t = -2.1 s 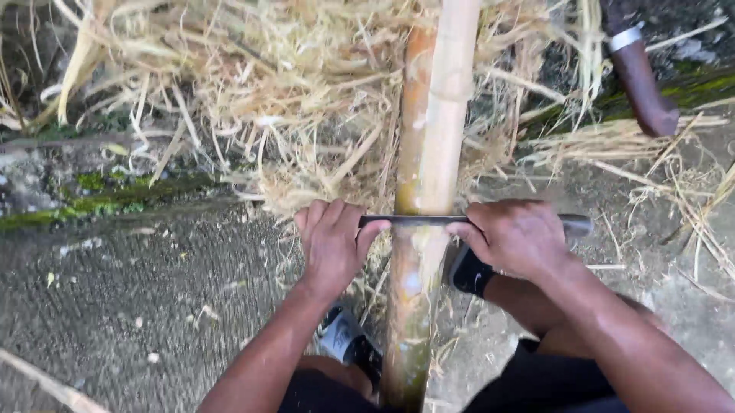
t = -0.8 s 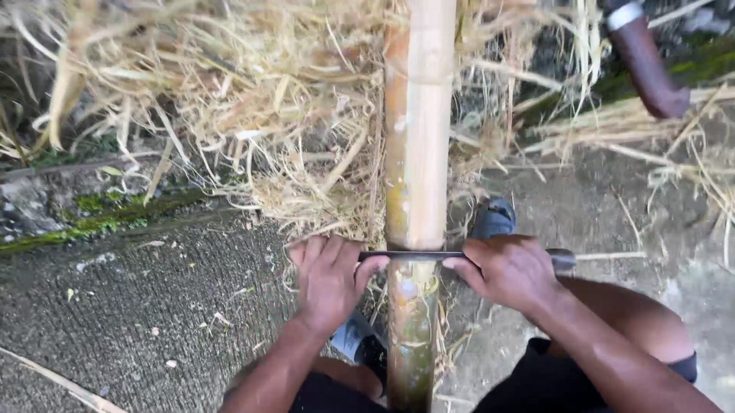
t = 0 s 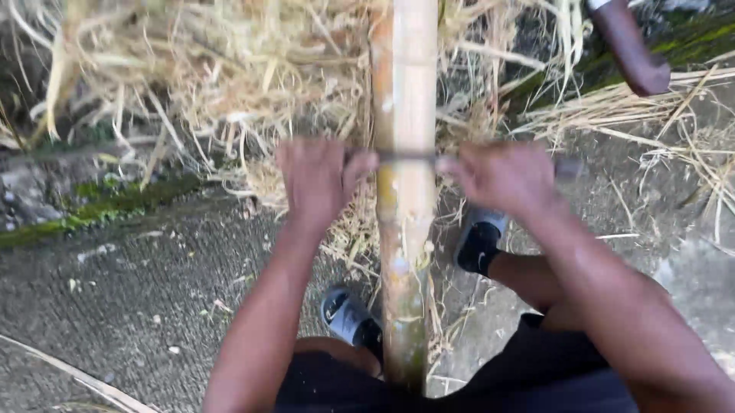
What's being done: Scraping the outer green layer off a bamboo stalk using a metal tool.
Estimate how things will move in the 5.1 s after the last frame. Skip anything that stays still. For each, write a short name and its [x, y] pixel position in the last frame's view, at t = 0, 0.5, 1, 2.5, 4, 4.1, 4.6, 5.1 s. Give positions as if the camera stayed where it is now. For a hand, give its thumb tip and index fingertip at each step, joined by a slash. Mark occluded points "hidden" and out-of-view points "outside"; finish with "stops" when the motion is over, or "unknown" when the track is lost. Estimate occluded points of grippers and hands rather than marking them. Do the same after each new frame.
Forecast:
long metal scraping blade: [427, 158] [430, 210] outside [434, 58] [427, 148] [427, 172] [467, 8] [445, 56]
left hand: [377, 178]/[348, 176] [388, 208]/[360, 204] outside [391, 74]/[350, 78] [395, 154]/[354, 148] [396, 180]/[355, 177] outside [420, 41]/[377, 14]
right hand: [440, 184]/[473, 188] [448, 217]/[484, 226] outside/[492, 3] [456, 70]/[494, 80] [451, 153]/[490, 172] [449, 178]/[488, 194] [504, 36]/[535, 40] [470, 69]/[500, 87]

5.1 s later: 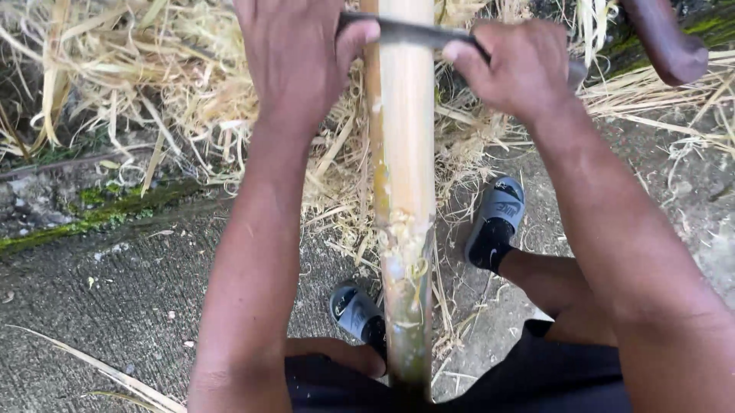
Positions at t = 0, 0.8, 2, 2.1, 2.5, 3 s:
long metal scraping blade: [420, 34] [429, 8] [424, 168] [419, 160] [431, 235] [429, 297]
right hand: [451, 46]/[485, 64] [456, 35]/[505, 52] [445, 183]/[479, 201] [445, 184]/[478, 201] [455, 248]/[489, 261] [455, 292]/[483, 304]

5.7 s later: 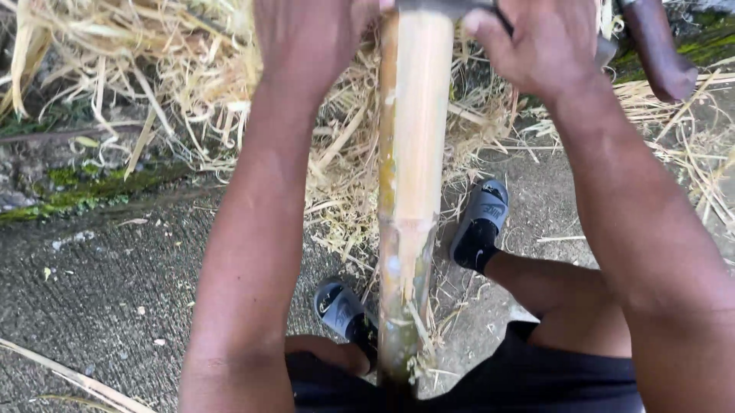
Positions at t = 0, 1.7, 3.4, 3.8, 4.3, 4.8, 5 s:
long metal scraping blade: [442, 6] [435, 44] [434, 50] [434, 308] [435, 207] [436, 86] [421, 309]
right hand: [477, 26]/[511, 29] [461, 56]/[496, 82] [479, 64]/[507, 86] [458, 299]/[492, 306] unknown

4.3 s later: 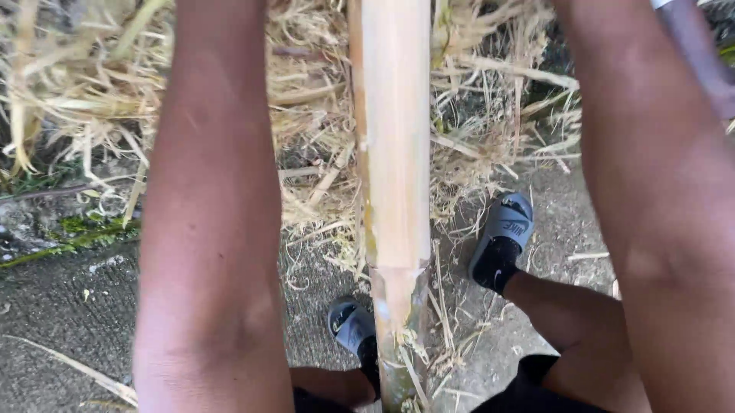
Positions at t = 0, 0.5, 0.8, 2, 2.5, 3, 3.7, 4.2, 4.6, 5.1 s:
long metal scraping blade: [421, 220] [417, 100] [410, 323] [418, 108] [414, 358] [418, 59] [422, 256] [414, 267] [416, 280] [422, 289]

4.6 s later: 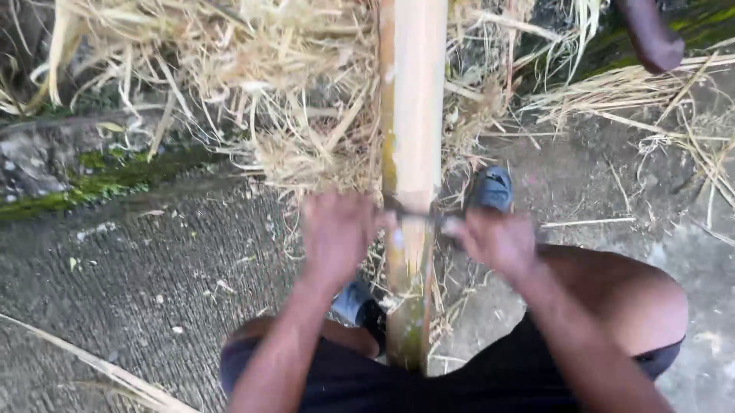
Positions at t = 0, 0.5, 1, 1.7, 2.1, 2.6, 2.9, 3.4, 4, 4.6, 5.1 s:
long metal scraping blade: [423, 217] [427, 228] [424, 251] [428, 304] [430, 132] [432, 245] [444, 75] [443, 76] [436, 90] [437, 197] [429, 195]
left hand: [394, 224]/[370, 217] [395, 228]/[375, 227] [393, 248]/[374, 246] [397, 304]/[375, 289] [400, 135]/[368, 122] [399, 254]/[376, 241] [411, 69]/[377, 62] [408, 71]/[377, 56] [394, 96]/[358, 90] [392, 201]/[364, 181] [379, 197]/[351, 181]
right hand: [448, 232]/[477, 241] [454, 239]/[482, 251] [448, 260]/[475, 274] [453, 315]/[469, 317] [453, 150]/[486, 164] [454, 254]/[484, 263] [471, 89]/[499, 101] [469, 87]/[512, 106] [458, 105]/[501, 120] [454, 202]/[495, 218] [441, 193]/[476, 205]

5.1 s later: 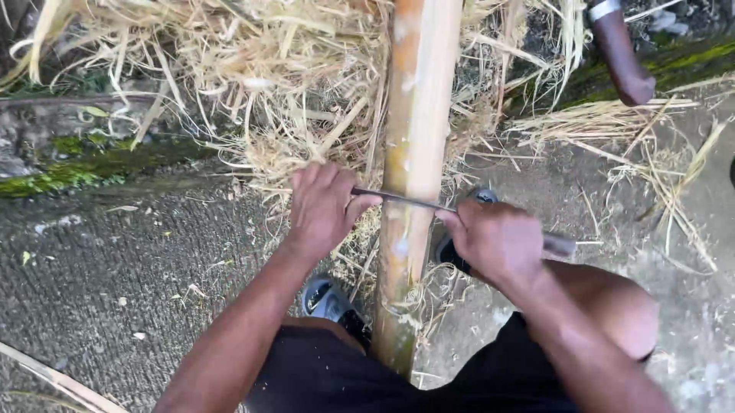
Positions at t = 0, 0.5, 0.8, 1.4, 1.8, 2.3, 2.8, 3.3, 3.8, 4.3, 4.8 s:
long metal scraping blade: [430, 205] [427, 257] [429, 220] [434, 229] [430, 211] [424, 177] [427, 175] [431, 147] [417, 293] [422, 212] [437, 116]
left hand: [382, 204]/[354, 187] [388, 242]/[365, 232] [389, 200]/[364, 185] [402, 207]/[371, 205] [392, 208]/[365, 201] [386, 190]/[360, 181] [390, 179]/[363, 158] [396, 147]/[363, 133] [391, 289]/[362, 271] [391, 219]/[354, 207] [407, 120]/[370, 109]
right hand: [441, 204]/[472, 217] [443, 268]/[469, 274] [446, 220]/[479, 233] [452, 229]/[481, 243] [447, 219]/[479, 240] [443, 188]/[474, 207] [447, 187]/[479, 204] [452, 159]/[483, 176] [444, 293]/[463, 299] [447, 221]/[480, 238] [456, 132]/[485, 149]

